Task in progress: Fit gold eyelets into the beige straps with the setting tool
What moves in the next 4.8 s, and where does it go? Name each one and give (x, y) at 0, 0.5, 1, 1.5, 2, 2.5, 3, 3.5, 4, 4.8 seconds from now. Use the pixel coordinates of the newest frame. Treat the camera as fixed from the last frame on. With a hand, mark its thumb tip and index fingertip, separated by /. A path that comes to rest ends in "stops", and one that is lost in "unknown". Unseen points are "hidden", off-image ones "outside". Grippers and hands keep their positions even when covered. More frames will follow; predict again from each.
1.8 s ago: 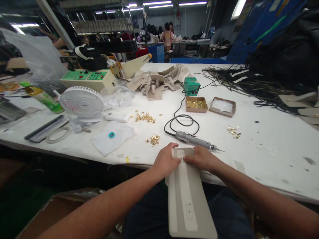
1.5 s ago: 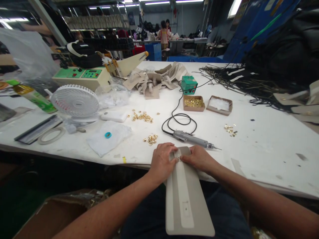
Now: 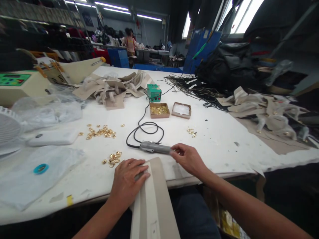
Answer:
beige strap panel: (154, 202) (152, 194) (153, 180) (153, 179) (153, 180) (154, 181) stops
right hand: (172, 153)/(171, 151) (198, 138)/(197, 137) (204, 127)/(202, 126) (199, 151)/(196, 142) (193, 140)/(192, 132) (207, 158)/(205, 148) (200, 148)/(199, 141) (203, 148)/(201, 141) (202, 149)/(201, 142) (205, 148)/(202, 143)

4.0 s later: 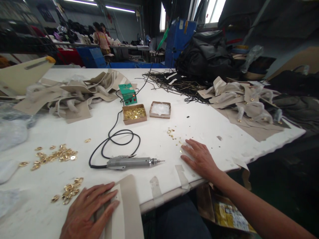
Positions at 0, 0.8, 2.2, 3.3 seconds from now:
beige strap panel: (126, 214) (126, 214) (126, 206) (126, 215)
right hand: (184, 155)/(183, 147) (186, 154)/(184, 147) (201, 138)/(199, 138) (191, 143)/(192, 146)

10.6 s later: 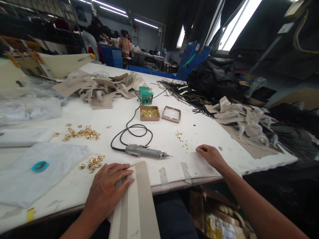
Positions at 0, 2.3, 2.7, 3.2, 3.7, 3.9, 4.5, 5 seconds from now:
beige strap panel: (136, 206) (137, 229) (136, 229) (133, 225) (132, 225) (132, 227) (136, 230) (139, 228)
small gold washer: hidden hidden (136, 183) (124, 181) (124, 181) (124, 181) (125, 182) (126, 185)
left hand: (131, 178)/(132, 173) (131, 187)/(132, 181) stops
right hand: (198, 149)/(197, 152) (188, 164)/(189, 162) (143, 181)/(145, 186) (130, 180)/(132, 185) (130, 181)/(134, 183) (130, 180)/(134, 182) (130, 175)/(134, 180) (144, 157)/(145, 150)

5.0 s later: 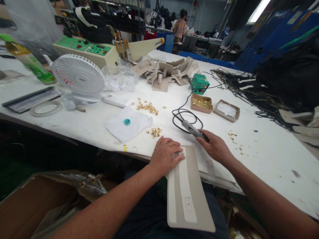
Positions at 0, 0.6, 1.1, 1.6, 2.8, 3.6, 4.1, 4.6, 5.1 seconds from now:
beige strap panel: (187, 189) (187, 189) (187, 191) (181, 190) (184, 185) (193, 190) (188, 201) (178, 201) (146, 186)
grey corded electric setting tool: (196, 133) (216, 129) (212, 130) (211, 132) (195, 130) (203, 138) stops
left hand: (184, 157)/(183, 152) (185, 156)/(183, 152) (184, 156)/(183, 153) (184, 154)/(183, 153) (184, 157)/(186, 148) (183, 156)/(184, 147) (165, 187)/(162, 178) (166, 213)/(152, 171) (142, 184)/(146, 176)
right hand: (198, 138)/(197, 133) (190, 131)/(195, 139) (186, 134)/(189, 141) (185, 138)/(190, 143) (196, 135)/(196, 131) (218, 215)/(198, 193) (213, 216)/(207, 219) (197, 183)/(187, 182) (164, 141)/(162, 140)

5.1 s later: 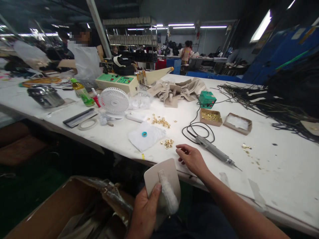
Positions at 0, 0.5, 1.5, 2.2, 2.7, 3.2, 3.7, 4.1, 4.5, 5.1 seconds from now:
beige strap panel: (163, 188) (162, 190) (172, 190) (186, 193) (187, 185) (196, 188) (208, 205) (205, 207) (198, 196) (197, 196)
small gold washer: hidden hidden hidden hidden hidden hidden hidden (210, 238) (199, 220) (199, 209)
gold eyelet: hidden (172, 144) (176, 179) (190, 187) (191, 178) (194, 176) (198, 174) (200, 173) (198, 165) (195, 164)
left hand: (160, 183)/(162, 181) (159, 183)/(163, 181) (171, 190)/(171, 182) (185, 201)/(184, 185) (189, 197)/(186, 181) unknown
right hand: (177, 149)/(176, 149) (174, 147)/(172, 146) (179, 182)/(178, 185) (193, 191)/(192, 196) (193, 182)/(192, 186) (192, 215)/(197, 184) (211, 177)/(201, 179) (205, 172)/(200, 175) (202, 166)/(205, 170) (199, 166)/(201, 167)

